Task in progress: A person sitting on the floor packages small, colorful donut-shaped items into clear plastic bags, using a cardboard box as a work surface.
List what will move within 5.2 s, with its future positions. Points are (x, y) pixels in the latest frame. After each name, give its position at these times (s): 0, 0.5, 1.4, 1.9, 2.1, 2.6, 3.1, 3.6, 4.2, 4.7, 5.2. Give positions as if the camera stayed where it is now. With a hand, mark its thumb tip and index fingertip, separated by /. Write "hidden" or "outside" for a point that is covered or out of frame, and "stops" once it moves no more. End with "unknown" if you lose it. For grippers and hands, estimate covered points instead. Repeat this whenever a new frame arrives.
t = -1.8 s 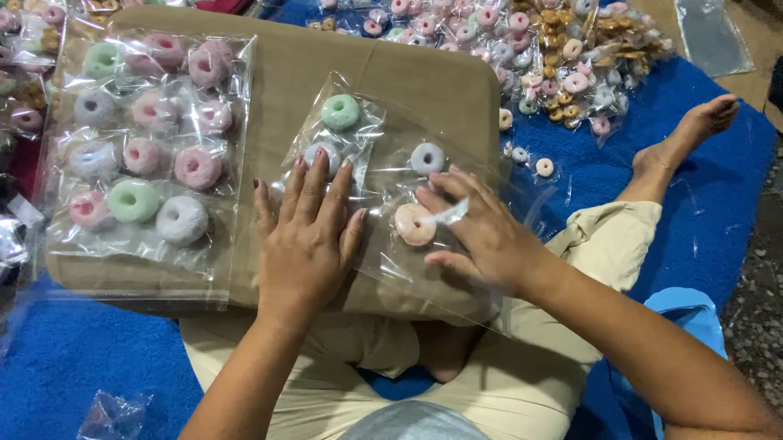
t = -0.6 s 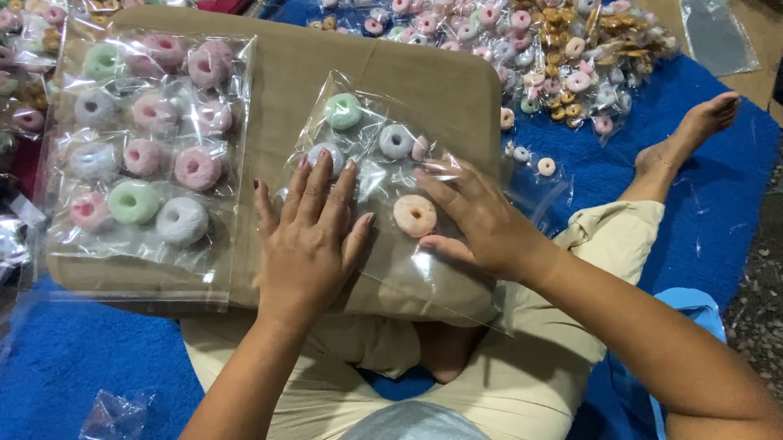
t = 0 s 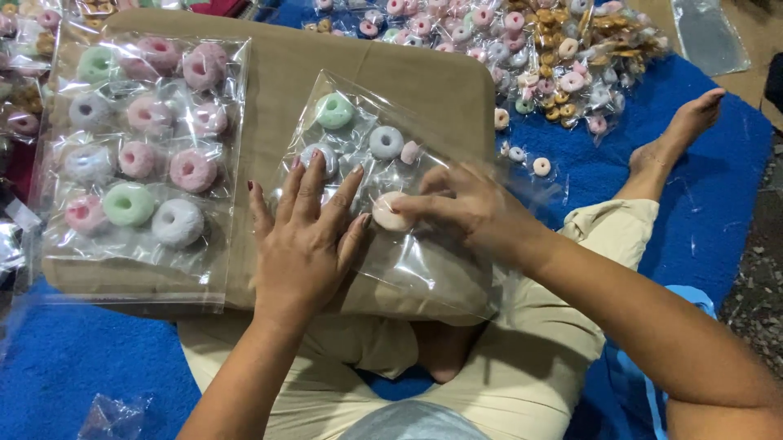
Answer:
wrapped peach donut: (393, 211) (384, 202) (374, 177) (374, 182) (371, 182) (371, 182) (371, 182) (371, 182) (371, 182) (371, 182) (361, 188)
wrapped peach donut: (500, 119) (500, 119) (500, 119) (500, 122) (515, 141) (585, 229) (486, 239) (457, 224) (414, 224) (386, 240) (379, 243)
left hand: (371, 219)/(360, 171) (370, 218)/(361, 173) (370, 222)/(372, 178) (358, 219)/(348, 177) (353, 220)/(344, 172) (351, 218)/(340, 172) (360, 220)/(349, 173) (361, 218)/(348, 173) (358, 220)/(351, 172) (355, 220)/(350, 173) (342, 217)/(318, 159)
right hand: (425, 231)/(409, 209) (407, 223)/(385, 191) (522, 250)/(500, 220) (512, 131)/(507, 118) (491, 137)/(497, 112) (588, 242)/(604, 221) (500, 265)/(502, 249) (503, 262)/(482, 242) (453, 260)/(436, 218) (425, 256)/(408, 242) (401, 277)/(374, 224)

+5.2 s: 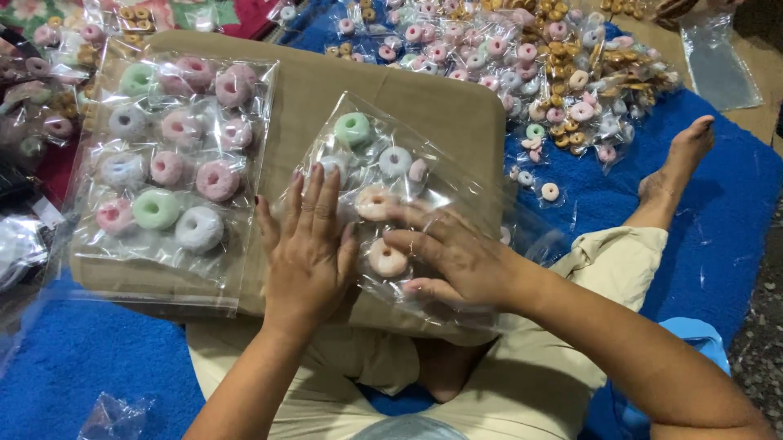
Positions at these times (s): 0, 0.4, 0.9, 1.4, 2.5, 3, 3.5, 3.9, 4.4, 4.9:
clear zip bag: (410, 222) (409, 228) (407, 238) (405, 234) (399, 232) (400, 238) (411, 231) (414, 223) (408, 222) (412, 230)
wrapped peach donut: (388, 257) (378, 264) (371, 260) (364, 256) hidden hidden hidden hidden hidden hidden
left hand: (355, 229)/(336, 174) (334, 227)/(319, 176) (333, 231)/(322, 178) (334, 234)/(322, 180) (352, 227)/(350, 184) (362, 229)/(364, 189) (369, 217)/(379, 174) (410, 212)/(402, 164) stops
right hand: (408, 290)/(385, 237) (404, 281)/(375, 255) (391, 282)/(376, 231) (386, 272)/(379, 245) (385, 300)/(365, 245) (414, 313)/(401, 244) (410, 302)/(397, 223) (407, 290)/(399, 209) (408, 271)/(404, 190) (618, 236)/(612, 219)

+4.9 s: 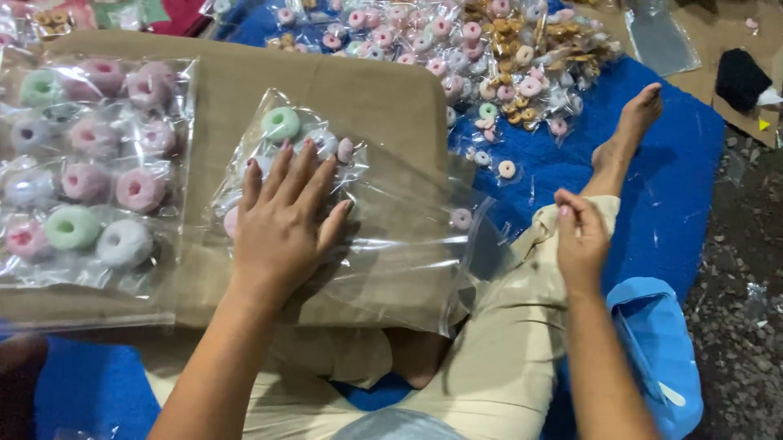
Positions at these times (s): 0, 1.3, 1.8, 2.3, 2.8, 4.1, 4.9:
wrapped pink donut: (460, 219) (498, 272) (427, 246) (398, 241) (385, 226) (370, 177) (372, 174)
right hand: (566, 207)/(559, 192) (523, 273)/(526, 254) (456, 282)/(450, 243) (432, 271)/(422, 237) (421, 265)/(412, 223) (380, 264)/(377, 198) (380, 263)/(375, 199)

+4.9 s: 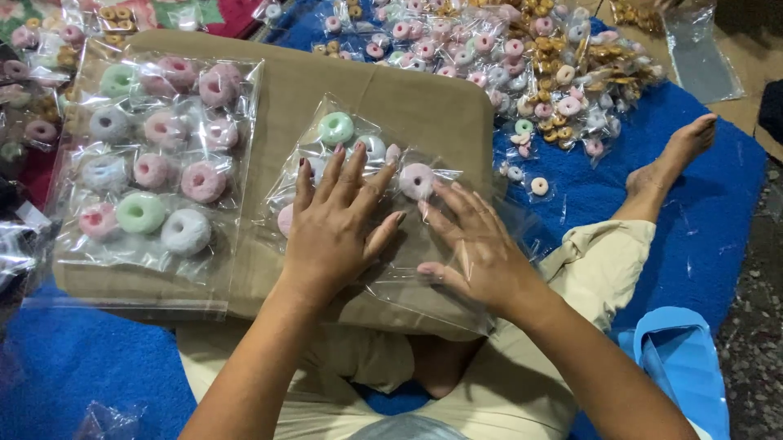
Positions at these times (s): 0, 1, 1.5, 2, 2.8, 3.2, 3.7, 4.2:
wrapped pale peach donut: (540, 186) (540, 186) (540, 186) (540, 186) (537, 250) (476, 254) (434, 269) (432, 268)
left hand: (398, 216)/(391, 161) (404, 218)/(406, 174) (403, 215)/(405, 176) (403, 217)/(407, 175) (399, 216)/(404, 175) (400, 216)/(404, 175) (401, 216)/(402, 172) (401, 213)/(401, 168)
right hand: (420, 268)/(421, 206) (422, 275)/(423, 206) (563, 235)/(551, 222) (537, 208)/(534, 189) (565, 270)/(590, 243) (512, 284)/(517, 249) (483, 303)/(481, 262) (477, 283)/(468, 261)

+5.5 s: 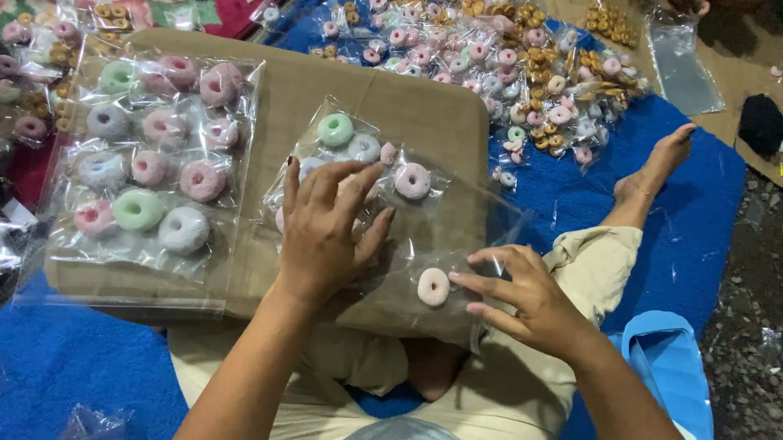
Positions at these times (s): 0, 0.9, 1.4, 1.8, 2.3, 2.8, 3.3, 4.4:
wrapped pale peach donut: (433, 286) (433, 265) (427, 261) (411, 218) hidden hidden hidden (395, 212)
wrapped pale blue donut with peach fragment: (507, 178) (507, 178) (507, 178) (507, 178) (507, 178) (507, 178) (507, 178) (556, 226)
left hand: (385, 205)/(379, 167) (378, 202)/(375, 176) (379, 201)/(375, 176) (381, 202)/(376, 177) (398, 217)/(404, 187) (402, 224)/(411, 197) (404, 218)/(413, 181) (389, 203)/(390, 191)
right hand: (471, 307)/(454, 277) (451, 290)/(448, 277) (452, 290)/(442, 274) (436, 253)/(421, 233) (416, 278)/(400, 234) (409, 307)/(403, 242) (550, 192)/(542, 185) (564, 237)/(568, 222)

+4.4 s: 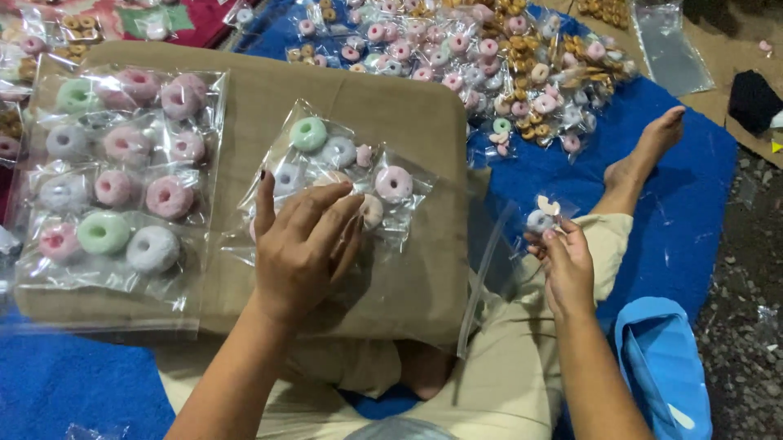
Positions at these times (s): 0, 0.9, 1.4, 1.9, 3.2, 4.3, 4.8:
wrapped pale blue donut with peach fragment: (541, 219) (472, 391) (509, 318) (479, 305) (376, 281) (358, 291) (367, 284)
left hand: (357, 211)/(356, 200) (459, 388)/(453, 329) (440, 316)/(441, 309) (457, 331)/(453, 321) (349, 245)/(345, 209) (342, 248)/(336, 203) (361, 247)/(356, 206)
right hand: (548, 230)/(552, 215) (501, 375)/(520, 331) (539, 328)/(538, 316) (500, 323)/(503, 312) (427, 324)/(404, 278) (369, 333)/(359, 271) (378, 309)/(368, 252)

